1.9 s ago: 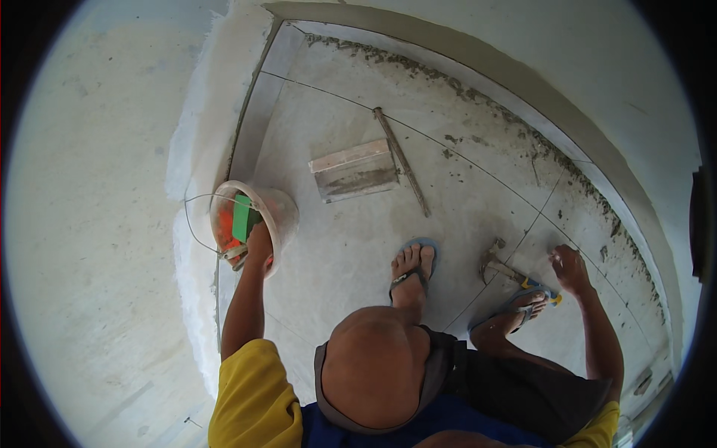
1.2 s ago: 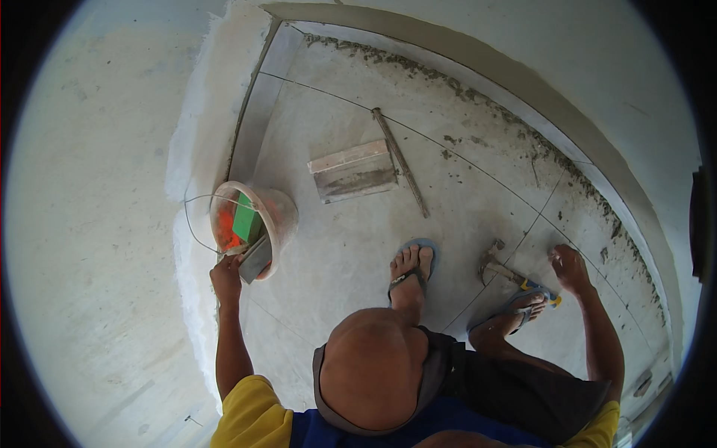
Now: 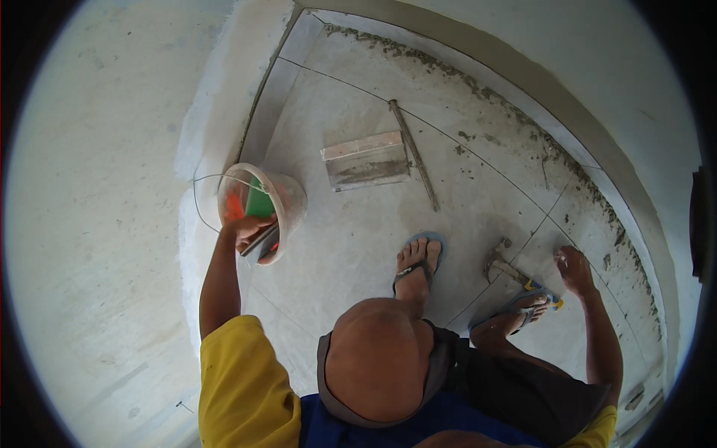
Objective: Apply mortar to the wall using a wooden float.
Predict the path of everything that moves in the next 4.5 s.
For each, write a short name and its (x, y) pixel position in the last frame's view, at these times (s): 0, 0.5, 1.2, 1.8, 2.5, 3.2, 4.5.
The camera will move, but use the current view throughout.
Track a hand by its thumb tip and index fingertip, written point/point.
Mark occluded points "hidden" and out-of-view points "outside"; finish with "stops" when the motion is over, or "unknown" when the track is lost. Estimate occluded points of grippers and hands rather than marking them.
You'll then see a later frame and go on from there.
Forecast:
rectangular wooden float: (260, 241) (244, 251) (306, 161) (426, 164) (369, 100) (337, 33) (329, 24)
left hand: (266, 233)/(265, 238) (246, 245)/(247, 246) (285, 151)/(318, 146) (428, 157)/(435, 164) (355, 82)/(369, 84) (316, 22)/(323, 27) (312, 11)/(317, 12)
right hand: (558, 258)/(559, 252) (557, 260)/(560, 254) (541, 239)/(545, 233) (453, 138)/(453, 134) (446, 130)/(453, 123) unknown

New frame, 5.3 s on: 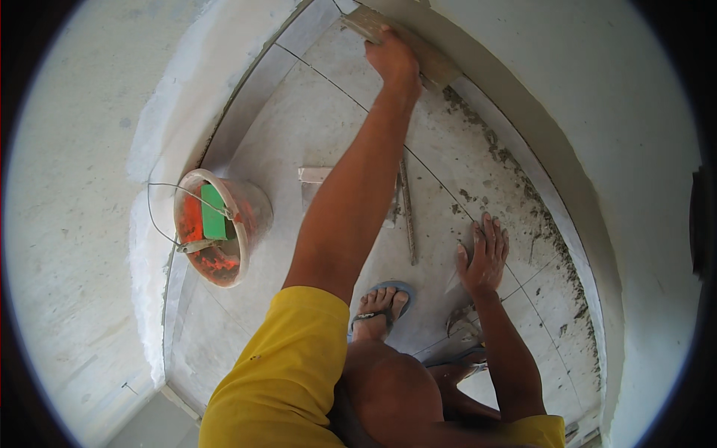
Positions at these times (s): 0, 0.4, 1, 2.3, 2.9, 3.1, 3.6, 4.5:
rectangular wooden float: (401, 49) (475, 117) (371, 36) (380, 37) (413, 59) (438, 76) (484, 120) (484, 121)
left hand: (384, 27)/(382, 28) (460, 93)/(452, 92) (350, 20)/(357, 24) (364, 15)/(362, 20) (400, 37)/(394, 39) (423, 53)/(415, 55) (475, 97)/(470, 99) (450, 75)/(451, 74)

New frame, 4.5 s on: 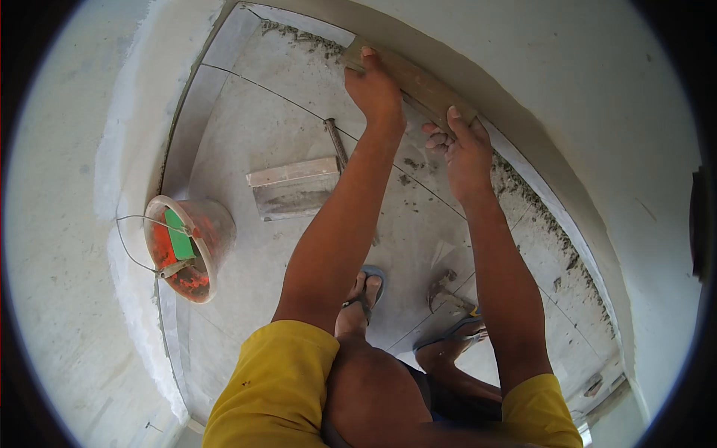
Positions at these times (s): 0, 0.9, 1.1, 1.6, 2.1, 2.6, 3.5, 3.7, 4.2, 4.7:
rectangular wooden float: (412, 84) (487, 146) (506, 157) (473, 132) (512, 166) (285, 200) (194, 236) (185, 270) (173, 284) (160, 300)
left hand: (367, 48)/(372, 47) (460, 107)/(456, 103) (477, 120)/(476, 119) (436, 93)/(441, 94) (496, 138)/(494, 138) (252, 193)/(250, 174) (200, 245)/(197, 236) (183, 266)/(181, 256) (189, 264)/(194, 262) (136, 316)/(141, 296)
right hand: (454, 108)/(440, 106) (527, 178)/(517, 170) (537, 190)/(527, 182) (516, 162)/(505, 156) (545, 199)/(535, 194) (378, 259)/(372, 243) (204, 282)/(206, 276) (218, 265)/(223, 259) (182, 299)/(191, 296) (164, 291)/(150, 268)

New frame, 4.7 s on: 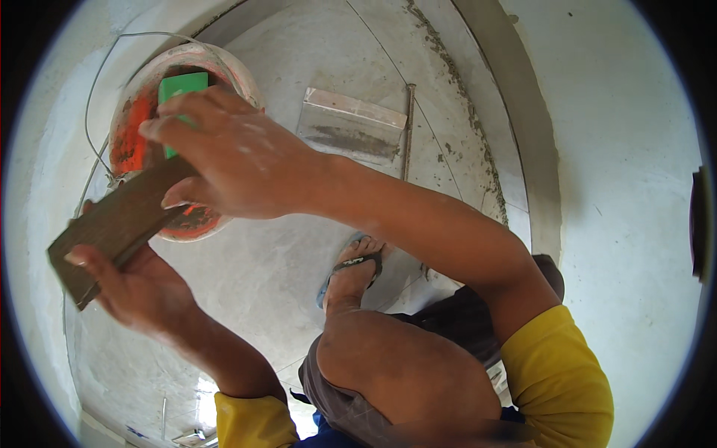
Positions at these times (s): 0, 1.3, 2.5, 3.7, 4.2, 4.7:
rectangular wooden float: (125, 224) (456, 46) (458, 42) (458, 39) (465, 48) (460, 43)
left hand: (74, 255)/(81, 214) (453, 23)/(444, 31) (443, 8)/(436, 12) (437, 2)/(418, 4) (449, 12)/(427, 14) (440, 1)/(427, 6)
right hand: (166, 197)/(155, 139) (444, 234)/(470, 212) (442, 235)/(469, 212) (466, 51)/(458, 53) (472, 62)/(465, 66) (470, 61)/(462, 66)

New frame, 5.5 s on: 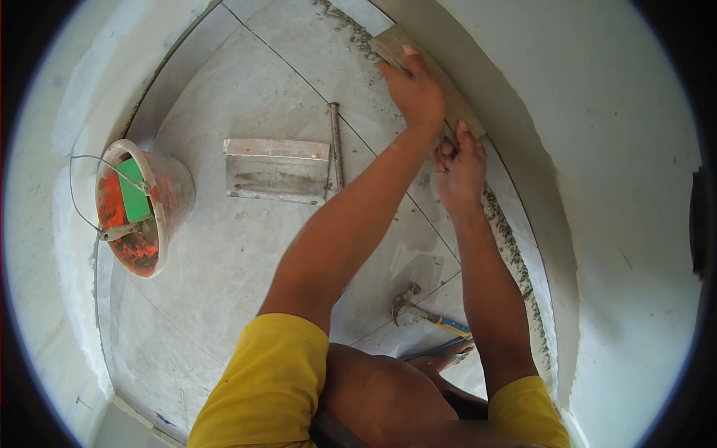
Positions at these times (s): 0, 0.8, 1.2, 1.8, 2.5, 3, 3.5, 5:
rectangular wooden float: (431, 85) (504, 191) (498, 188) (492, 189) (474, 155) (467, 137) (463, 129) (389, 37)
left hand: (412, 51)/(405, 55) (504, 176)/(492, 163) (485, 155)/(483, 154) (475, 145)/(472, 145) (453, 106)/(448, 113) (440, 87)/(435, 90) (433, 76)/(433, 83) outside/(357, 13)
right hand: (467, 127)/(459, 133) (523, 231)/(514, 231) (517, 226)/(512, 231) (511, 223)/(504, 231) (497, 191)/(493, 201) (491, 174)/(486, 184) (487, 165)/(482, 176) (420, 72)/(418, 84)

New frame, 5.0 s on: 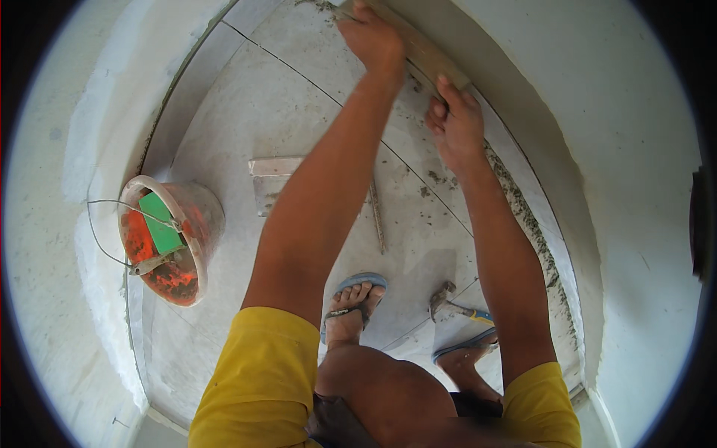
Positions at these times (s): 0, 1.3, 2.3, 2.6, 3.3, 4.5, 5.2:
rectangular wooden float: (407, 43) (396, 36) (446, 72) (408, 34) (368, 10) (399, 179) (342, 175)
left hand: (363, 3)/(368, 17) outside/(352, 9) (405, 29)/(408, 40) outside/(364, 11) outside (378, 167)/(383, 165) (306, 168)/(322, 163)
right hand: (443, 78)/(442, 90) (429, 65)/(426, 76) (485, 115)/(479, 122) (446, 70)/(440, 76) (391, 28)/(389, 43) (444, 217)/(437, 222) (398, 210)/(385, 218)

